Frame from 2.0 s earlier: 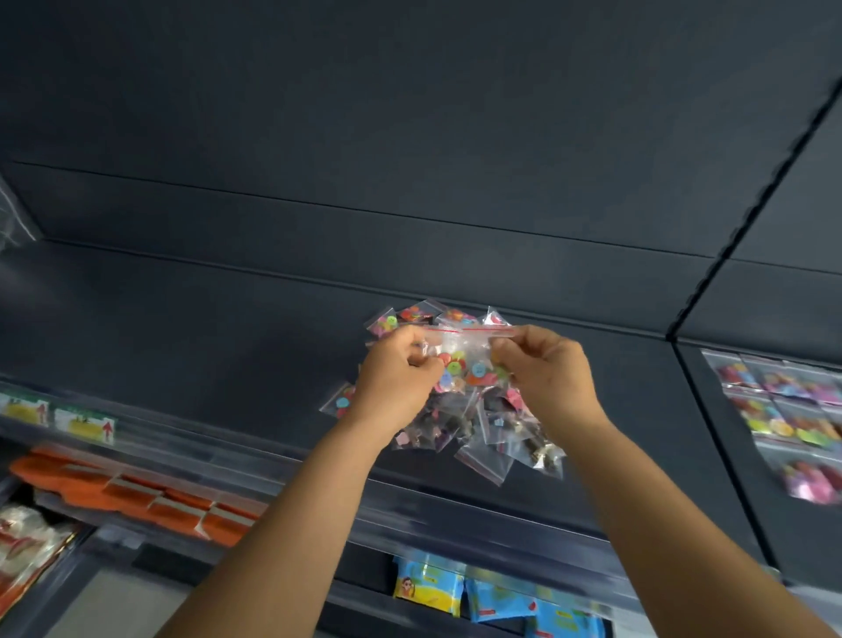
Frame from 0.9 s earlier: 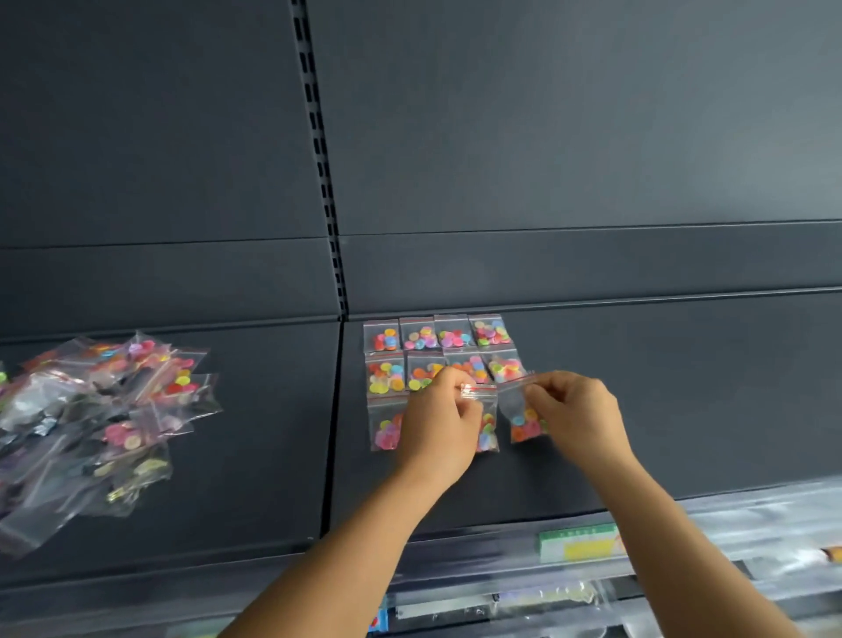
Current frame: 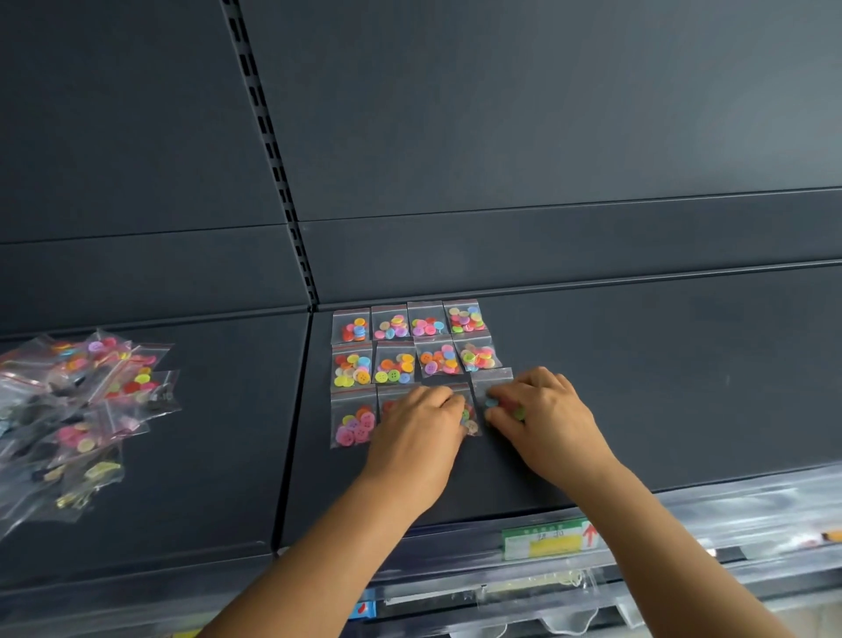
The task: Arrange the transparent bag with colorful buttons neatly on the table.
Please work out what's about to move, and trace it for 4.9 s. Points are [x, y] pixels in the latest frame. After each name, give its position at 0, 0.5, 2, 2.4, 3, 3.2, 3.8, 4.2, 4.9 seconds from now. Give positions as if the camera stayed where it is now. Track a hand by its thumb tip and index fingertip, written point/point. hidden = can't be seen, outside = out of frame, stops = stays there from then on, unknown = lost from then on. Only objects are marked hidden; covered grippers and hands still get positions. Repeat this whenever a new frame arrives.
clear bag of colorful buttons: [464, 413] [462, 411] hidden hidden hidden hidden hidden [448, 407] [448, 407]
clear bag of colorful buttons: outside outside outside outside outside outside outside [9, 353] [257, 353]
clear bag of colorful buttons: [0, 358] [0, 358] [0, 358] [0, 358] [7, 356] outside outside [4, 343] [263, 349]
left hand: [464, 413]/[466, 379] [462, 414]/[463, 385] outside outside outside outside outside [24, 341]/[25, 345] [257, 336]/[259, 337]
right hand: [490, 403]/[488, 386] [484, 406]/[480, 386] outside/[7, 362] outside [26, 355]/[41, 346] outside outside [40, 337]/[13, 363] [284, 334]/[286, 357]

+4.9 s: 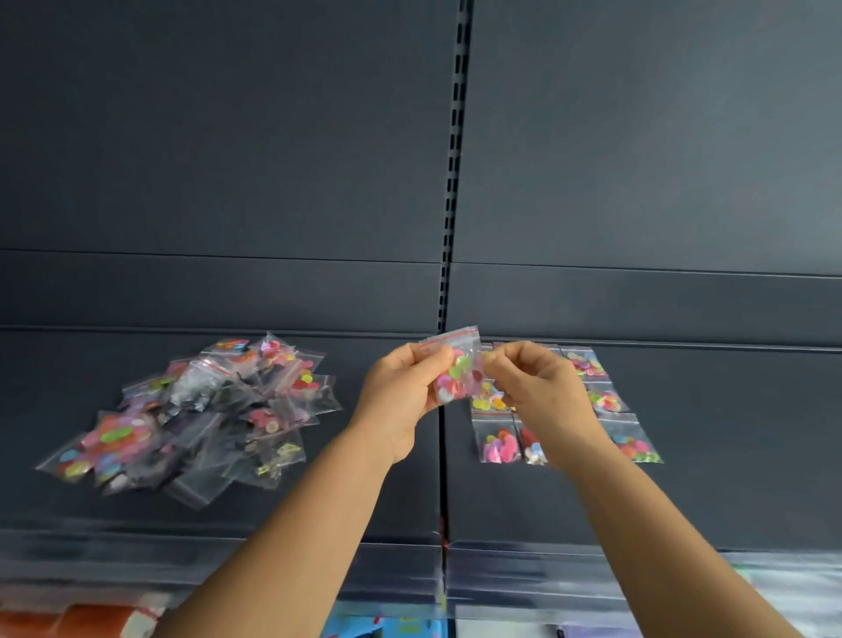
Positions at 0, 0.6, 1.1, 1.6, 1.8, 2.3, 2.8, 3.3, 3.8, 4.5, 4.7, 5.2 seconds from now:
clear bag of colorful buttons: [455, 367] [502, 355] [501, 351] [510, 379] [511, 406] [519, 498] [525, 505] [524, 507] hidden hidden hidden hidden
clear bag of colorful buttons: [467, 364] [513, 355] [517, 349] [541, 376] [562, 397] [566, 495] [565, 505] [568, 506] [573, 501] stops
clear bag of colorful buttons: [68, 460] [68, 460] [68, 460] [68, 460] [68, 460] [68, 460] [68, 460] [68, 460] [68, 460] [80, 450] [83, 448] [63, 464]
left hand: [453, 353]/[453, 354] [492, 351]/[491, 348] [493, 344]/[496, 343] [508, 366]/[509, 360] [507, 392]/[510, 388] [508, 467]/[504, 441] [528, 498]/[531, 484] [532, 504]/[534, 475] [417, 458]/[408, 405] [102, 440]/[95, 406] [88, 449]/[98, 421] [79, 463]/[74, 452]
right hand: [483, 354]/[482, 373] [521, 370]/[523, 387] [523, 357]/[519, 381] [531, 358]/[526, 375] [560, 380]/[553, 396] [573, 470]/[570, 448] [554, 508]/[558, 517] [546, 505]/[557, 512] [422, 454]/[419, 408] [152, 436]/[150, 414] [110, 449]/[118, 441] [122, 449]/[122, 442]

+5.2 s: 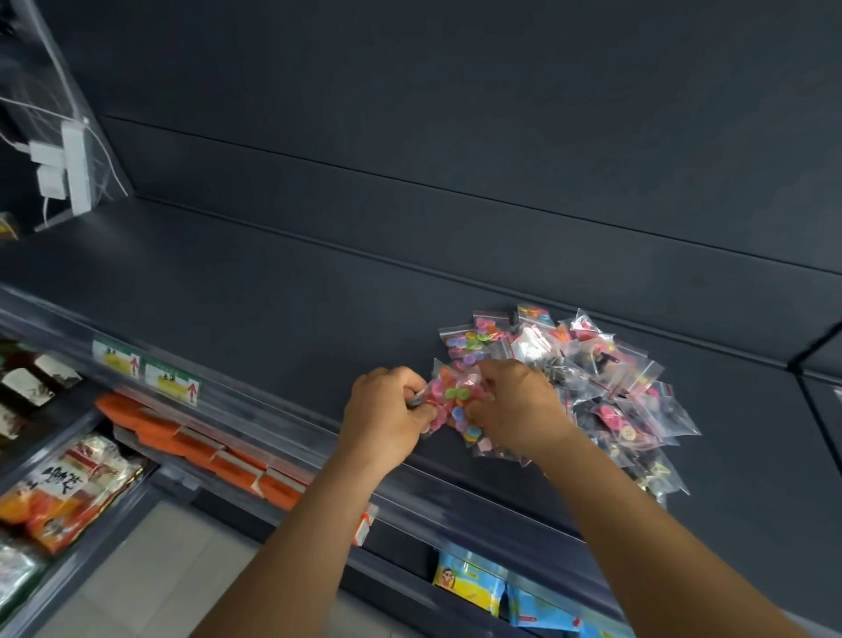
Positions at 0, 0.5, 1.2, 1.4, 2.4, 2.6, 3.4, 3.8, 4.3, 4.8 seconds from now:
clear bag of colorful buttons: [428, 404] [463, 358] outside outside outside outside hidden hidden hidden hidden
clear bag of colorful buttons: [460, 392] [511, 358] outside outside outside outside outside stops
left hand: [434, 405]/[428, 392] [483, 371]/[470, 357] outside outside outside outside outside [731, 414]/[708, 358] [653, 382]/[626, 396] [659, 382]/[657, 333]
right hand: [472, 404]/[483, 400] [513, 351]/[524, 369] outside outside outside outside outside [782, 442]/[764, 385] [678, 392]/[665, 396] [669, 382]/[667, 383]

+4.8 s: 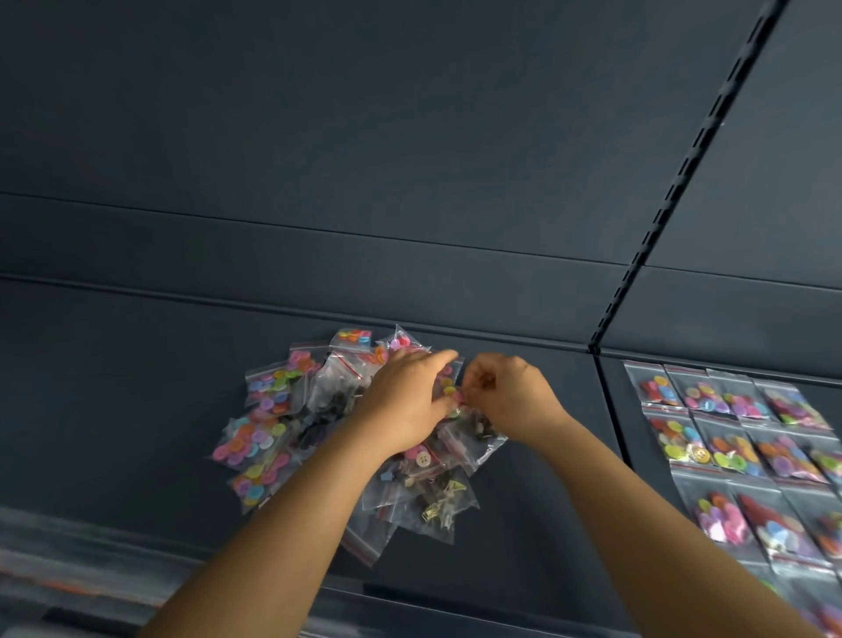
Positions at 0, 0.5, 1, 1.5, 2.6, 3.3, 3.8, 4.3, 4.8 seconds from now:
clear bag of colorful buttons: [445, 374] [417, 347] [431, 331] [631, 354] outside [819, 408] outside [840, 412] [840, 412]
clear bag of colorful buttons: [458, 395] [444, 378] [484, 356] [677, 366] outside outside outside outside outside
left hand: [458, 393]/[456, 341] [402, 347]/[409, 350] [420, 325]/[428, 333] [609, 348]/[625, 348] outside/[833, 369] [838, 426]/[841, 423] outside [722, 394]/[686, 337] [489, 384]/[469, 332]
right hand: [470, 390]/[465, 392] [443, 366]/[459, 340] [487, 348]/[485, 336] [668, 343]/[662, 351] outside outside outside [722, 401]/[702, 349] [494, 385]/[492, 341]

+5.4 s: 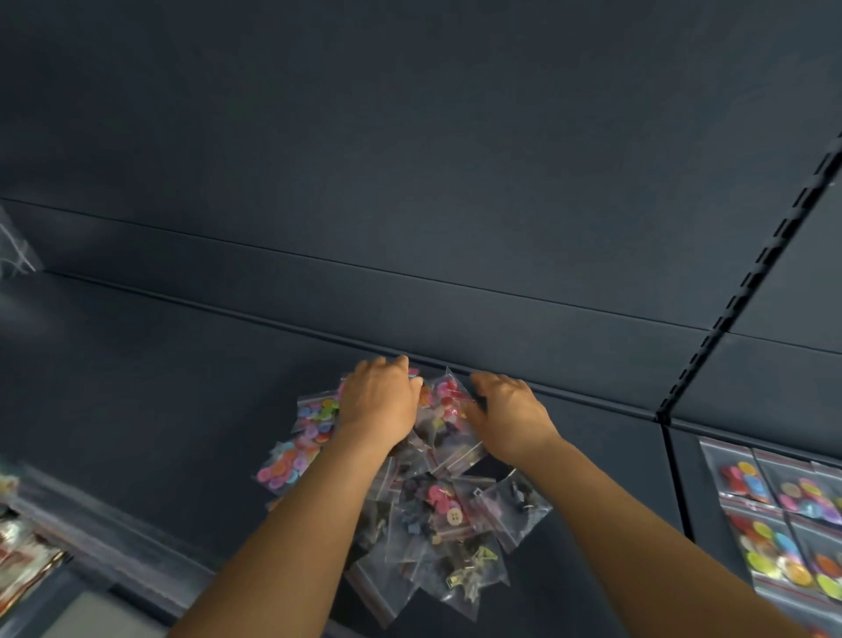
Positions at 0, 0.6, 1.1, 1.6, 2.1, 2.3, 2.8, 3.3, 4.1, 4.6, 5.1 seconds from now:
clear bag of colorful buttons: [410, 377] [410, 374] [458, 381] [685, 444] outside outside outside outside outside outside outside
clear bag of pink buttons: [449, 392] [449, 392] [498, 376] [714, 427] outside outside outside outside outside outside outside
left hand: [416, 372]/[401, 354] [407, 377]/[397, 361] [443, 358]/[465, 357] [692, 419]/[698, 432] outside outside outside outside outside outside [575, 481]/[550, 412]
right hand: [459, 400]/[474, 376] [455, 393]/[457, 396] [507, 361]/[497, 363] [714, 412]/[723, 392] outside outside outside outside outside outside [592, 496]/[593, 425]

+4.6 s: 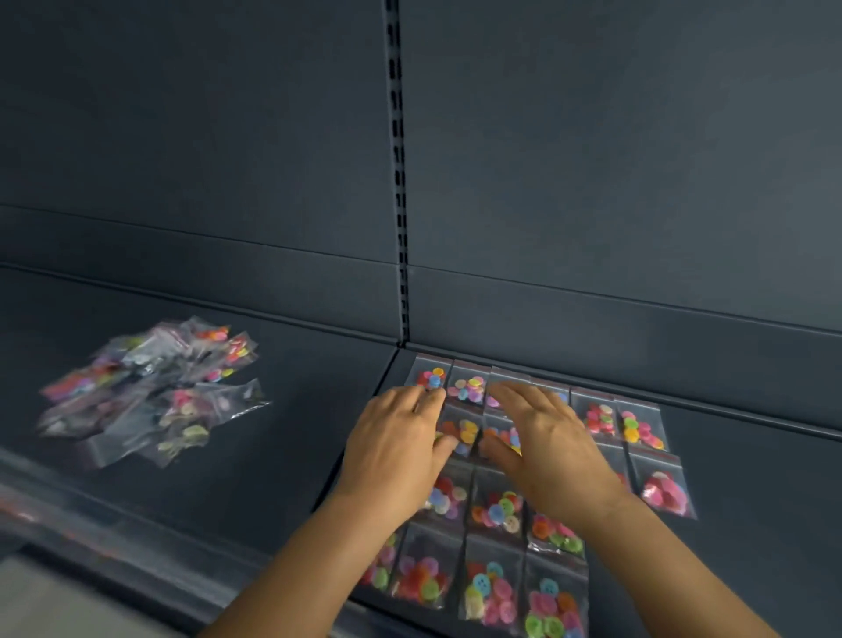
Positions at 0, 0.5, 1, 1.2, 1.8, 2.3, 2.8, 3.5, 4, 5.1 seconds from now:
clear bag of orange and pink buttons: [210, 334] [210, 334] [210, 334] [210, 334] [210, 336] [200, 291] [288, 333] [562, 415] [616, 459] [639, 545]
clear bag of colorful buttons: [238, 350] [238, 350] [238, 350] [238, 350] [225, 348] [255, 314] [328, 323] [615, 422] [689, 482] [686, 562]
left hand: [461, 419]/[446, 361] [241, 367]/[243, 323] [185, 325]/[189, 301] [194, 322]/[197, 307] [202, 330]/[208, 327] [192, 285]/[188, 282] [286, 312]/[288, 314] [582, 434]/[582, 429] [593, 431]/[602, 436] [648, 545]/[640, 516]
right hand: [474, 427]/[482, 369] [258, 379]/[283, 333] [209, 348]/[230, 321] [223, 340]/[246, 322] [223, 339]/[226, 333] [257, 308]/[254, 299] [330, 323]/[324, 312] [595, 407]/[598, 421] [709, 464]/[676, 464] [680, 561]/[660, 536]

